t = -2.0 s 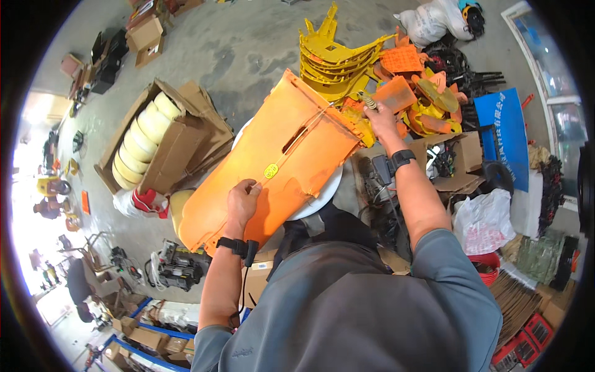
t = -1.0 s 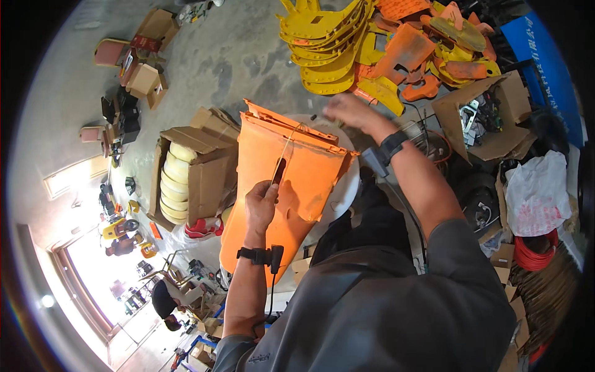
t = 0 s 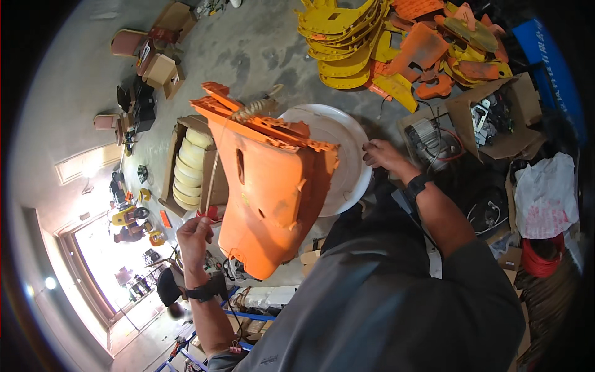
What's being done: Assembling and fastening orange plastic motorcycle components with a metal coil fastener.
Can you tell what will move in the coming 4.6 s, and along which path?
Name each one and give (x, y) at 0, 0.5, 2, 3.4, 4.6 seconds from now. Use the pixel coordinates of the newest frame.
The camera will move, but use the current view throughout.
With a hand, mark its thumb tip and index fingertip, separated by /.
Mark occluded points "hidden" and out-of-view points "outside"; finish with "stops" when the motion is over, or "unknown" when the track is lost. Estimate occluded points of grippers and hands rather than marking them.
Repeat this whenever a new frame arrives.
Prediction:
stack of orange plastic panels: (270, 181) (263, 190) (296, 163) (292, 168) (289, 171)
coil of tan binding wire: (255, 110) (266, 101) (363, 102) (362, 101) (334, 125)
left hand: (206, 218)/(211, 222) (205, 207)/(204, 203) (253, 201)/(252, 202) (248, 223)/(246, 223) (264, 215)/(260, 216)
right hand: (365, 146)/(364, 152) (416, 170)/(416, 171) (432, 224)/(431, 223) (367, 111)/(369, 94) (334, 134)/(325, 131)

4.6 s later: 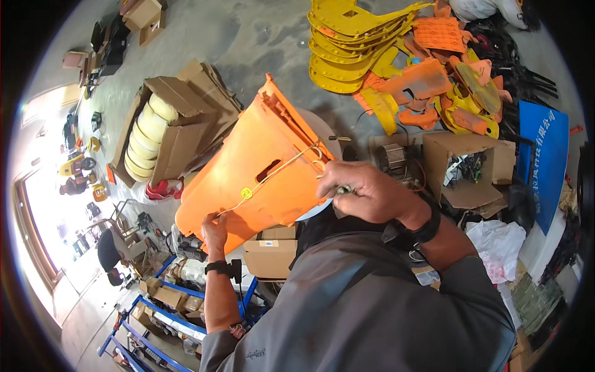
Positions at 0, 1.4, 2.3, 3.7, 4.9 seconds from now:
stack of orange plastic panels: (256, 172) (277, 170) (269, 170) (216, 202) (176, 213)
coil of tan binding wire: (342, 190) (441, 135) (293, 147) (220, 198) (81, 250)
left hand: (223, 216)/(217, 214) (308, 148)/(308, 144) (261, 162)/(256, 166) (210, 205)/(208, 210) (78, 271)/(78, 266)
right hand: (339, 198)/(331, 194) (424, 144)/(419, 139) (299, 160)/(289, 145) (262, 179)/(261, 183) (301, 126)/(305, 125)

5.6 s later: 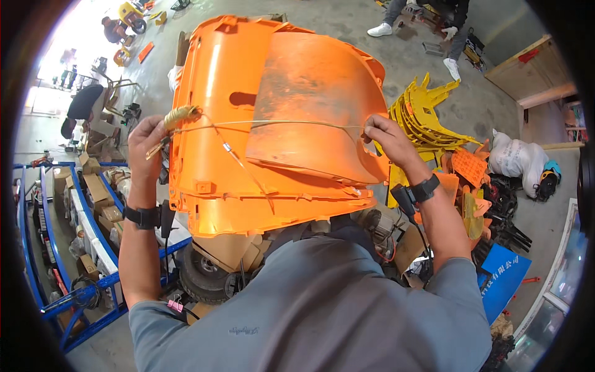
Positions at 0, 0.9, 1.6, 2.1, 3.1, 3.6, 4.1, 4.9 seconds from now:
stack of orange plastic panels: (277, 130) (305, 148) (312, 152) (301, 154) (317, 160) (295, 162) (300, 166) (303, 162)
coil of tan binding wire: (179, 116) (251, 160) (249, 166) (247, 168) (248, 177) (248, 182) (254, 178) (254, 178)
left hand: (164, 123)/(170, 120) (240, 161)/(241, 162) (273, 170)/(278, 179) (277, 171)/(284, 173) (282, 191)/(289, 192) (279, 197)/(291, 207) (273, 206)/(285, 208) (279, 208)/(284, 211)
right hand: (368, 128)/(369, 134) (333, 147)/(341, 148) (312, 160)/(308, 151) (293, 149)/(291, 147) (297, 152)/(297, 150) (286, 146)/(275, 136) (278, 138)/(283, 132) (281, 141)/(276, 130)

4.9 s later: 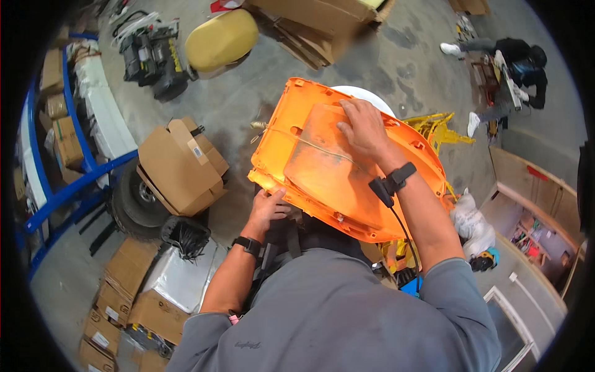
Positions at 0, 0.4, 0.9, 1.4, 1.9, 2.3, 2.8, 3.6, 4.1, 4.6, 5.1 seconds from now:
stack of orange plastic panels: (346, 160) (362, 171) (383, 186) (370, 165) (370, 171) (373, 176) (372, 173) (385, 185) (372, 172) (366, 171) (409, 211)
left hand: (282, 189)/(282, 190) (267, 169)/(263, 166) (363, 171)/(376, 159) (356, 149)/(347, 138) (355, 156)/(346, 142) (356, 160)/(351, 154) (359, 154)/(352, 146) (381, 165)/(368, 165) (372, 140)/(351, 141) (372, 140)/(351, 137) (428, 197)/(419, 193)
right hand: (340, 124)/(342, 105) (373, 205)/(377, 196) (346, 268)/(345, 267) (344, 284)/(342, 280) (336, 288)/(335, 285) (334, 292)/(333, 289) (327, 295)/(325, 291) (330, 290)/(326, 286) (330, 285)/(326, 281) (318, 285)/(314, 282) (327, 289)/(324, 286)

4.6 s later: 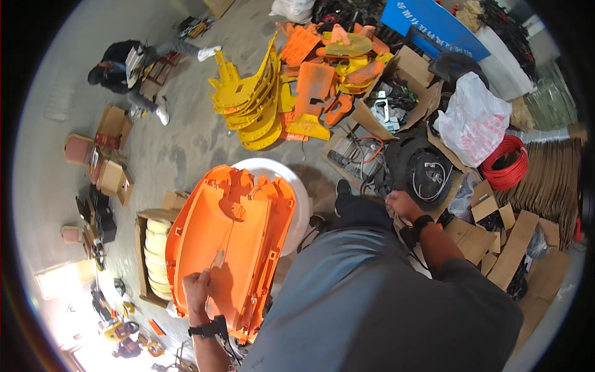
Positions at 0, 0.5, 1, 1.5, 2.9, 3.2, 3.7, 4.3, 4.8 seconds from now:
stack of orange plastic panels: (230, 249) (238, 198) (249, 161) (246, 188) (245, 210) (244, 209) (247, 211) (251, 209) (257, 205)
left hand: (206, 269)/(209, 283) (209, 219)/(208, 234) (219, 180)/(217, 194) (219, 203)/(214, 217) (228, 236)/(229, 246) (236, 238)/(234, 245) (235, 223)/(237, 231) (237, 221)/(239, 233) (251, 223)/(250, 226)
right hand: (387, 199)/(386, 203) (395, 181)/(393, 184) (413, 178)/(411, 178) (413, 168)/(411, 171) (405, 180)/(403, 181) (396, 174)/(394, 175) (395, 182)/(393, 184) (392, 184)/(391, 186) (400, 183)/(399, 184)

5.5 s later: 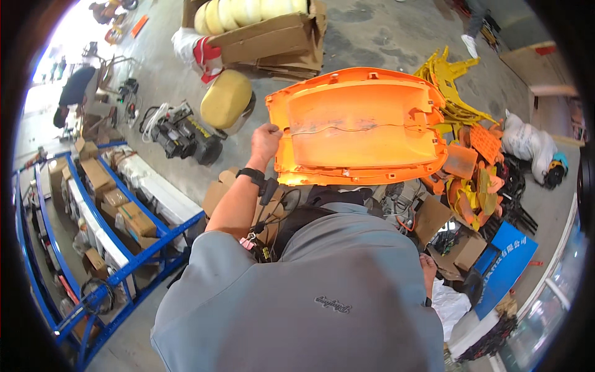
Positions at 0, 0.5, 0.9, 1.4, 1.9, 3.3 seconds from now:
left hand: (281, 133)/(278, 130) (258, 165)/(255, 167) (261, 156)/(261, 159) (346, 154)/(346, 136) (303, 190)/(290, 184) (203, 157)/(204, 157)
right hand: (423, 254)/(421, 253) (424, 243)/(422, 242) (417, 243)/(415, 241) (423, 230)/(420, 230) (426, 220)/(423, 221) (353, 220)/(351, 221)

